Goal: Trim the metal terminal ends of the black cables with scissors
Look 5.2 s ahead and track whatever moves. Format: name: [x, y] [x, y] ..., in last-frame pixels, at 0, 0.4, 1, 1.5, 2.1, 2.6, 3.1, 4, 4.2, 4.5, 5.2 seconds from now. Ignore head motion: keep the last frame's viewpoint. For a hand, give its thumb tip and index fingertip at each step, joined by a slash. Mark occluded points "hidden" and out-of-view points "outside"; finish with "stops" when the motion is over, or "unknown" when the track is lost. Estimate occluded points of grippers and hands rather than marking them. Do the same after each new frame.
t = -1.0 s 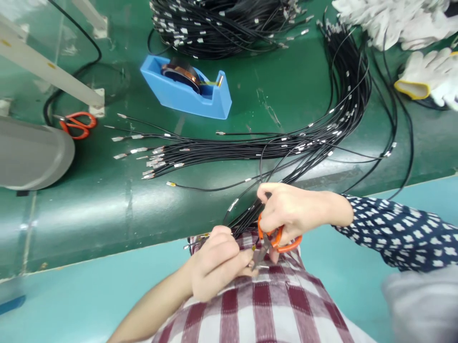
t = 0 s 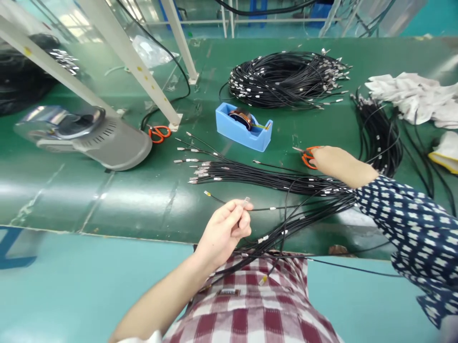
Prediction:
black cable with metal terminals: [243, 210] [235, 208] [240, 201] [238, 199] [237, 200] [238, 201] [240, 201] [235, 209] [234, 212] [236, 211] [223, 202]
small piece of amber tape: hidden hidden hidden hidden [266, 126] [269, 129] [268, 129] [246, 207] [246, 208] [243, 209] [246, 196]
left hand: [247, 203]/[251, 208] [239, 202]/[242, 209] [243, 198]/[245, 201] [241, 197]/[245, 203] [240, 198]/[244, 203] [241, 198]/[245, 203] [242, 198]/[247, 204] [243, 206]/[242, 206] [242, 207]/[241, 209] [241, 209]/[240, 210] [230, 201]/[236, 195]
right hand: [311, 163]/[313, 162] [311, 166]/[314, 160] [285, 129]/[281, 130] [261, 129]/[263, 130] [269, 129]/[273, 132] [269, 132]/[273, 134] [269, 131]/[271, 134] [248, 201]/[258, 216] [248, 203]/[250, 215] [247, 201]/[240, 211] [246, 198]/[249, 201]

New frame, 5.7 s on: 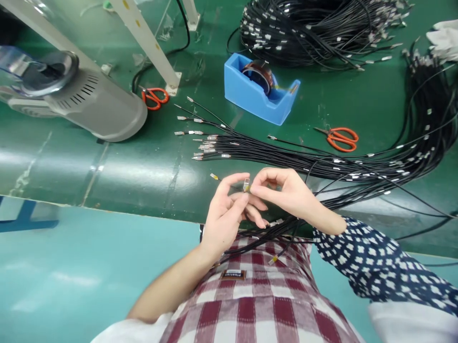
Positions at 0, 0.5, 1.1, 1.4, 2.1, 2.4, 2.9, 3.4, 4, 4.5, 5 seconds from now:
left hand: [253, 193]/[247, 176] [254, 192]/[248, 177] [251, 193]/[249, 178] [250, 193]/[248, 179] [253, 194]/[245, 191] [251, 192]/[248, 200] [251, 192]/[254, 202] [251, 192]/[252, 206] [252, 191]/[250, 203] [251, 190]/[249, 197] [241, 185]/[250, 184]
right hand: [250, 188]/[254, 192] [247, 186]/[255, 193] [248, 186]/[255, 193] [248, 186]/[254, 193] [249, 189]/[253, 194] [250, 189]/[250, 194] [251, 189]/[252, 194] [248, 191]/[252, 192] [250, 190]/[250, 192] [261, 186]/[261, 187] [250, 205]/[251, 209]

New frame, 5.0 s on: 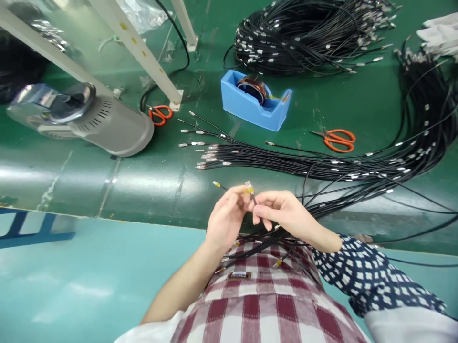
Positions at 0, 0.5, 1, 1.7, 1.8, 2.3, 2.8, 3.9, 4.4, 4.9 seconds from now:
black cable with metal terminals: [253, 198] [253, 204] [253, 208] [251, 209] [251, 209] [251, 208] [252, 206] [250, 202] stops
small piece of amber tape: [250, 191] [251, 199] [251, 205] [249, 208] [249, 207] [249, 207] [249, 205] [249, 200] [252, 195] [249, 194]
left hand: [240, 190]/[250, 189] [250, 195]/[256, 200] [253, 201]/[257, 205] [250, 210]/[258, 205] [250, 209]/[258, 204] [248, 207]/[255, 206] [250, 205]/[253, 204] [251, 201]/[253, 204] [243, 190]/[252, 192] [253, 195]/[255, 200]
right hand: [249, 209]/[251, 213] [253, 217]/[256, 227] [253, 214]/[247, 225] [247, 218]/[256, 233] [248, 216]/[256, 232] [247, 216]/[257, 231] [248, 212]/[257, 225] [244, 213]/[257, 223] [251, 206]/[250, 216] [249, 209]/[246, 220]

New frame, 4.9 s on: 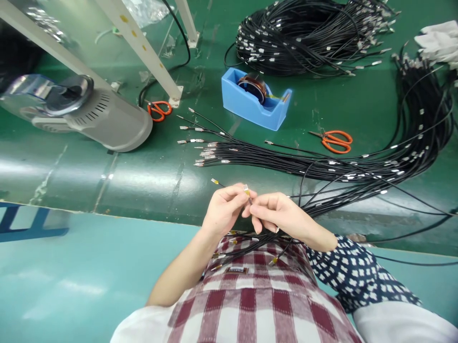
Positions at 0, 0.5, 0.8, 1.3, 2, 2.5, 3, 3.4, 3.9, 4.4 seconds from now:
black cable with metal terminals: [250, 198] [250, 200] [252, 198] [249, 198] [250, 196] [238, 194] [235, 201] [210, 198] stops
small piece of amber tape: [248, 192] [248, 194] [250, 192] [249, 193] [248, 191] [230, 193] [208, 191] [198, 197] [205, 199] [208, 198]
left hand: [251, 193]/[253, 198] [244, 191]/[246, 194] [248, 191]/[249, 190] [251, 190]/[249, 190] [253, 190]/[254, 194] [229, 189]/[229, 188] [205, 189]/[208, 189] [196, 194]/[199, 194] [199, 196]/[204, 198] [204, 197]/[208, 201]
right hand: [246, 207]/[244, 218] [244, 210]/[251, 225] [247, 207]/[246, 218] [240, 207]/[251, 221] [245, 204]/[246, 216] [248, 202]/[243, 204] [257, 203]/[257, 204] [219, 198]/[222, 203] [205, 202]/[210, 211] [208, 201]/[215, 209]

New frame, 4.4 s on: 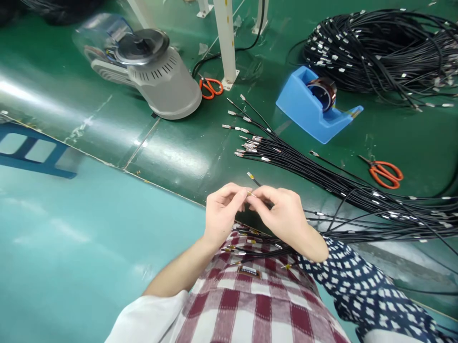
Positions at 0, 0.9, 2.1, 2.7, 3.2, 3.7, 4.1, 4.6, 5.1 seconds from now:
black cable with metal terminals: [250, 193] [250, 203] [251, 206] [251, 206] [268, 193] [270, 194] [272, 194] [268, 194] [269, 204]
small piece of amber tape: [249, 192] [248, 202] hidden hidden hidden hidden hidden hidden hidden
left hand: [247, 191]/[251, 196] [255, 151]/[276, 178] [261, 155]/[283, 191] [265, 159]/[283, 189] [266, 184]/[271, 188] [275, 186]/[280, 187] [276, 187]/[281, 186] [267, 182]/[266, 189] [249, 189]/[257, 187]
right hand: [249, 196]/[251, 206] [251, 204]/[251, 215] [247, 206]/[249, 214] [245, 209]/[249, 217] [269, 193]/[262, 204] [271, 195]/[266, 206] [273, 195]/[270, 208] [268, 204]/[259, 199] [289, 211]/[285, 200]

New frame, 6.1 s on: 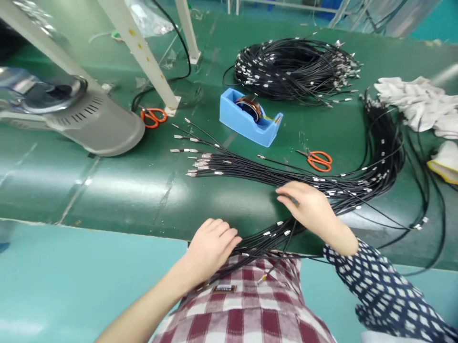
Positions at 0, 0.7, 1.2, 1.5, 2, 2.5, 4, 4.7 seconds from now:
orange-handled scissors: [317, 160] [317, 160] [317, 160] [317, 160] [314, 161] [316, 192] [306, 244] [305, 251]
black cable with metal terminals: hidden [242, 210] [239, 214] [241, 208] [255, 205] [269, 220] [272, 241] [267, 248]
left hand: [238, 234]/[237, 234] [205, 182]/[216, 179] [252, 217]/[252, 232] [246, 212]/[248, 212] [257, 207]/[262, 200] [269, 220]/[272, 222] [265, 241]/[274, 240] [264, 246]/[272, 244]
right hand: [280, 197]/[278, 194] [282, 216]/[286, 218] [249, 202]/[251, 208] [266, 179]/[263, 178] [321, 164]/[318, 163] [309, 205]/[305, 200] [302, 242]/[325, 248] [304, 250]/[325, 246]

